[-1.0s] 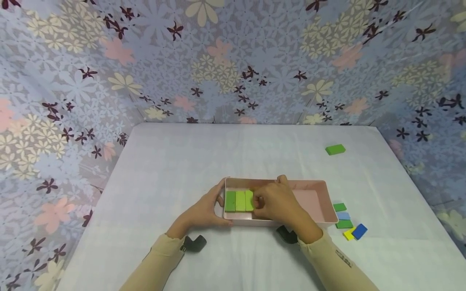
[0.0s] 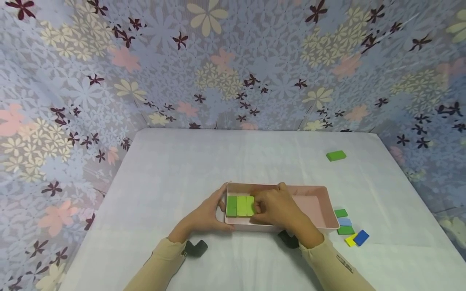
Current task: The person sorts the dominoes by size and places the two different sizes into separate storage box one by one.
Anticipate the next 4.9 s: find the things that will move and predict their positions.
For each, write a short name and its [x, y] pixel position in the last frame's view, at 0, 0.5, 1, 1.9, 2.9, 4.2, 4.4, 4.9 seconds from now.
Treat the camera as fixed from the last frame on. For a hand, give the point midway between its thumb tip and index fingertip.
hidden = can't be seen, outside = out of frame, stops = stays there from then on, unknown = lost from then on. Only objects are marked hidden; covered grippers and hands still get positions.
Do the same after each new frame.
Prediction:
right hand: [261, 216] [275, 206] [285, 197] [327, 179] [337, 163] [340, 158] stops

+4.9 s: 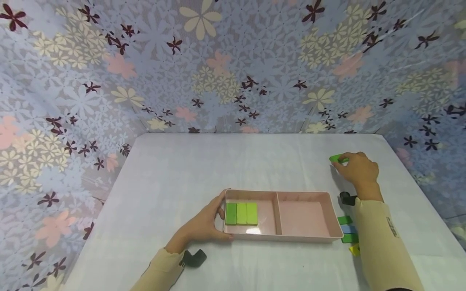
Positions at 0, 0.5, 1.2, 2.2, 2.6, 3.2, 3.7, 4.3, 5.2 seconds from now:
large green domino: [338, 159] [338, 158] [338, 161] [338, 169] [328, 173] [315, 180] [319, 185] [306, 191] [277, 205]
right hand: [341, 161] [342, 161] [342, 164] [343, 174] [335, 179] [323, 186] [328, 191] [315, 199] [288, 213]

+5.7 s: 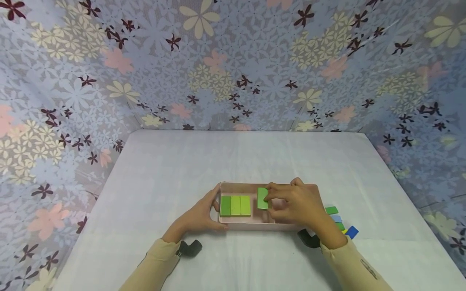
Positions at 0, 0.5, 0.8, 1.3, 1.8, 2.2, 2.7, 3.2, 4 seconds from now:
large green domino: [263, 198] [258, 202] [256, 203] stops
right hand: [273, 205] [265, 209] [263, 209] [263, 212] [262, 214] [261, 214] [260, 213] [285, 202] [328, 214]

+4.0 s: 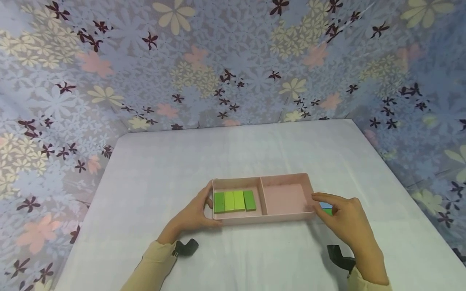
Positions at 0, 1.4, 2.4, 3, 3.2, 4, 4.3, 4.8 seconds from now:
small dark blue domino: hidden [343, 217] [340, 218] [340, 215] [340, 213] [330, 197] [321, 195] [311, 195]
right hand: [317, 202] [341, 224] [339, 222] [341, 218] [340, 216] [330, 202] [323, 199] [313, 200]

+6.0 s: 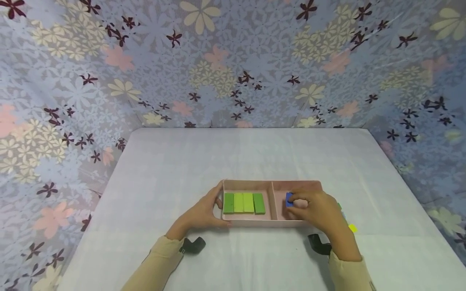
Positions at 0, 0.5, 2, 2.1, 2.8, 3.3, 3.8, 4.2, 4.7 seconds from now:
small dark blue domino: [290, 200] [279, 200] hidden hidden hidden [279, 207] stops
right hand: [293, 204] [283, 204] [281, 207] [281, 207] [280, 206] [313, 201] [330, 207] [341, 213] [350, 218]

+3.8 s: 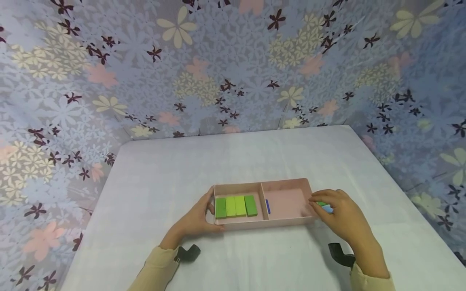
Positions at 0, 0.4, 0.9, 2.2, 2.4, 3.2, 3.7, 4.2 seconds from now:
small yellow domino: [338, 223] [338, 223] [338, 223] [338, 223] [338, 222] [335, 199] [316, 195] [291, 199]
right hand: [315, 202] [326, 207] [335, 211] [341, 226] [342, 226] [338, 203] [319, 201] [297, 207]

